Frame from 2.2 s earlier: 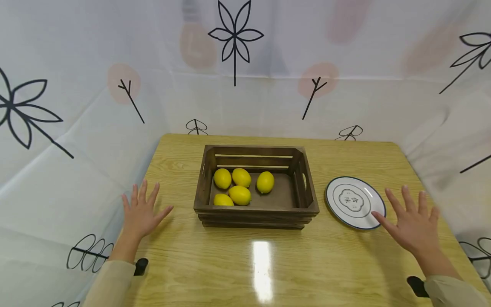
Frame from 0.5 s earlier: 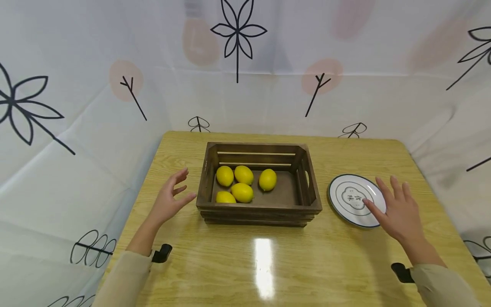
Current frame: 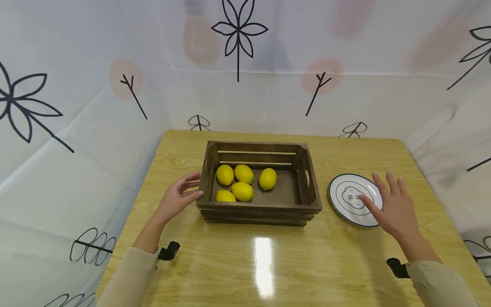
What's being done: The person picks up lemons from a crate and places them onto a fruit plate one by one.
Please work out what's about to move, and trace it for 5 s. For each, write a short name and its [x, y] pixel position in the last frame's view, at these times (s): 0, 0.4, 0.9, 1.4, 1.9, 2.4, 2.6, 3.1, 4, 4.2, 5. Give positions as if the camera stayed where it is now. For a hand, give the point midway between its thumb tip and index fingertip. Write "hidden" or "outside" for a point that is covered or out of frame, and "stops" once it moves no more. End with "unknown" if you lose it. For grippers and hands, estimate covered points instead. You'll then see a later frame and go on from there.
right hand: [377, 185] [377, 181] [371, 174] [365, 166] [361, 155] [354, 147] [352, 141] [346, 128] [321, 114] [313, 113] [281, 117]

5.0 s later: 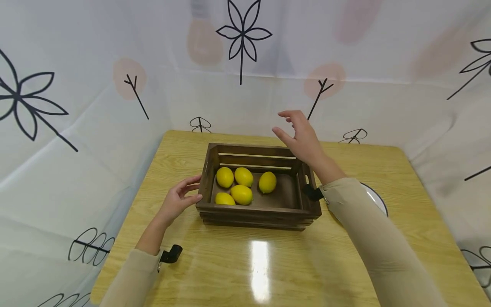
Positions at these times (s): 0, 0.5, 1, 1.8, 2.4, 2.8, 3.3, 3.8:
yellow lemon: [242, 195] [242, 195] [242, 195] [242, 195] [242, 195] [236, 199] [237, 198] [233, 189]
right hand: [283, 121] [257, 133] [237, 159] [235, 181] [243, 191] [244, 198] [244, 201] [239, 188]

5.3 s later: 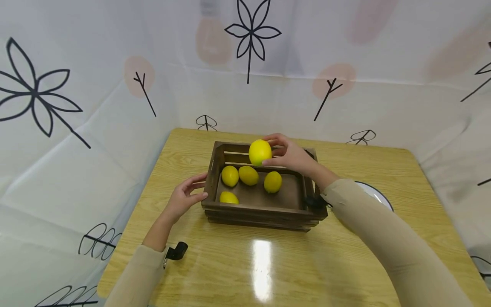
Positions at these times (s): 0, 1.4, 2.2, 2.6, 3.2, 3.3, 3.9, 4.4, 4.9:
yellow lemon: [260, 153] [307, 148] [328, 152] [341, 154] [354, 157] [356, 157] [361, 164] [360, 171] [362, 180]
right hand: [269, 151] [317, 146] [339, 151] [352, 154] [365, 157] [367, 158] [374, 164] [373, 169] [373, 179]

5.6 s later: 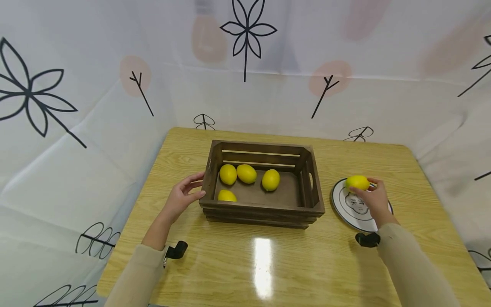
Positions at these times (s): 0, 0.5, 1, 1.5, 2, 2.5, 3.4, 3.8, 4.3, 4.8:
right hand: [368, 182] [369, 183] [372, 184] [376, 180] [378, 173] [373, 163] [356, 146] [350, 140] [344, 136] [335, 132]

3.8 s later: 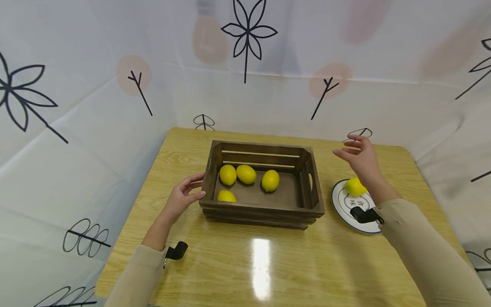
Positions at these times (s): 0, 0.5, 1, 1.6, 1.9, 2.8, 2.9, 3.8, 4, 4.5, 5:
right hand: [349, 142] [343, 137] [335, 133] [322, 129] [314, 128] [291, 128] [287, 129] [258, 140] [250, 149] [240, 167] [237, 189]

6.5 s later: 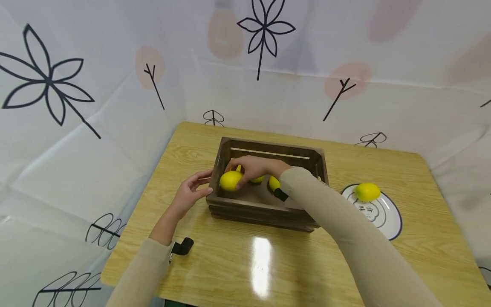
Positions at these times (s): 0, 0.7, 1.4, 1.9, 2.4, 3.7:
yellow lemon: [232, 181] [238, 163] [257, 152] [273, 148] [291, 149] [332, 164]
right hand: [237, 181] [243, 163] [263, 152] [280, 148] [298, 148] [340, 164]

